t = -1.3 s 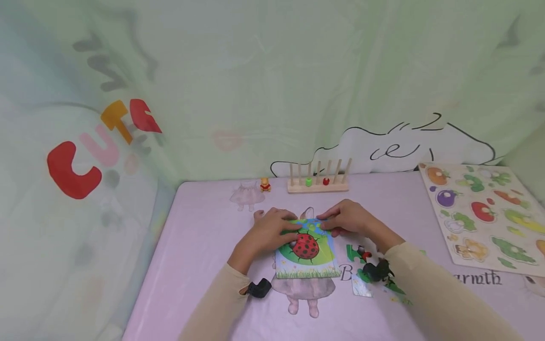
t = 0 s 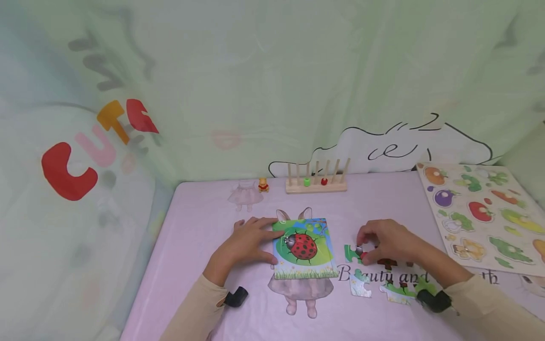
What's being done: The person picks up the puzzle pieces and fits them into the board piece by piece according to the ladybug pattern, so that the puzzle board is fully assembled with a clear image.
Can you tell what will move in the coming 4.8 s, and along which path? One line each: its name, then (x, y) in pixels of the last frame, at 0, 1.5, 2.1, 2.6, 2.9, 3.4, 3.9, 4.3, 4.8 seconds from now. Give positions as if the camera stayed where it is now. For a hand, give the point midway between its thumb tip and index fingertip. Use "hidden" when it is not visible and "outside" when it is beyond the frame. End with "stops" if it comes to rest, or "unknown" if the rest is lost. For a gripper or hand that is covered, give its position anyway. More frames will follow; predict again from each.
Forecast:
green puzzle piece with ladybug head: (354, 253) (324, 239) (299, 242) (290, 244) (287, 243) stops
right hand: (370, 255) (340, 235) (319, 238) (313, 242) (309, 243) (307, 243) stops

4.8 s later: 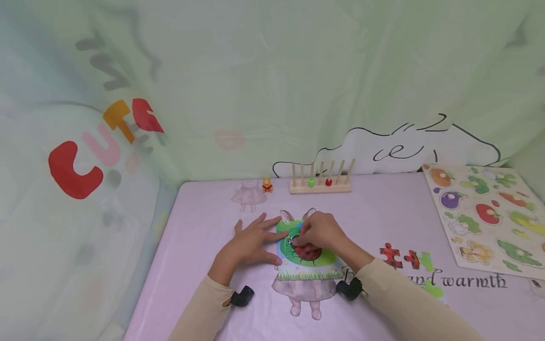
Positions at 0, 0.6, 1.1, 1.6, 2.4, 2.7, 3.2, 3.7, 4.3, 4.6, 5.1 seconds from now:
right hand: (311, 240) (313, 238) (313, 240) (308, 238) (306, 237) (306, 237) (308, 239) (307, 239) (316, 240) (337, 236) (375, 248)

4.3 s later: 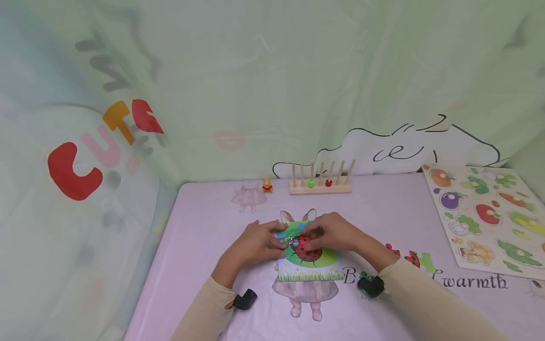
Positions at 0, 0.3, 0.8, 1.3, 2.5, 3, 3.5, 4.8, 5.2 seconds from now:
red black-spotted puzzle piece: (392, 250) (392, 250) (392, 250) (391, 258) (391, 257) (386, 257) (369, 251) (322, 246) (314, 248)
right hand: (317, 241) (337, 237) (376, 249) (400, 255) (398, 254) (392, 246) (378, 239) (334, 237) (327, 240)

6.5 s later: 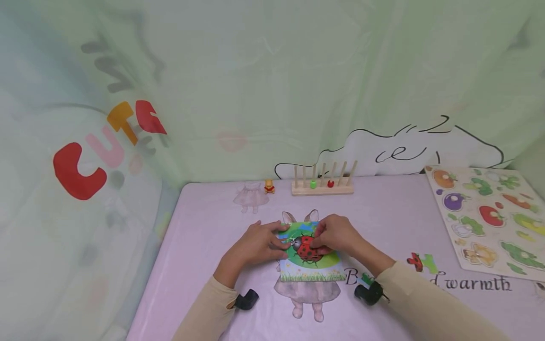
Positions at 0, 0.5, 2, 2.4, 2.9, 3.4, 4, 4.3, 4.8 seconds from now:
left hand: (301, 252) (301, 251) (314, 251) stops
right hand: (326, 242) (327, 243) (327, 246) (327, 246) (327, 244) (352, 244) (393, 249) (411, 253) (425, 257)

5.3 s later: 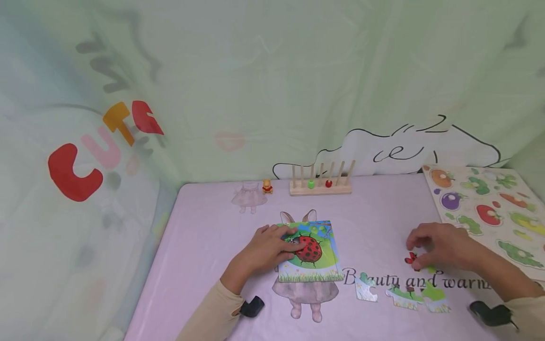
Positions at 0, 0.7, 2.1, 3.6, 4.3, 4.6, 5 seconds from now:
red and light green puzzle piece: (417, 261) (417, 262) (387, 254) (326, 246) stops
right hand: (421, 259) (421, 258) (388, 249) (339, 244) (340, 244) (340, 244) (341, 239)

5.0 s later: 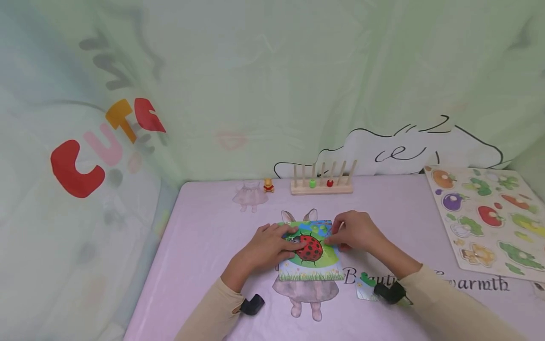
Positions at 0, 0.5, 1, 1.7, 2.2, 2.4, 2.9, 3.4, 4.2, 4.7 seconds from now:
left hand: (313, 248) (315, 248) (331, 245) (333, 246) (333, 246) (333, 245) (312, 251) (302, 257) (303, 253) unknown
right hand: (341, 239) (339, 239) (340, 239) (338, 237) (337, 237) (337, 236) (337, 234) (343, 239) (376, 280) (378, 277)

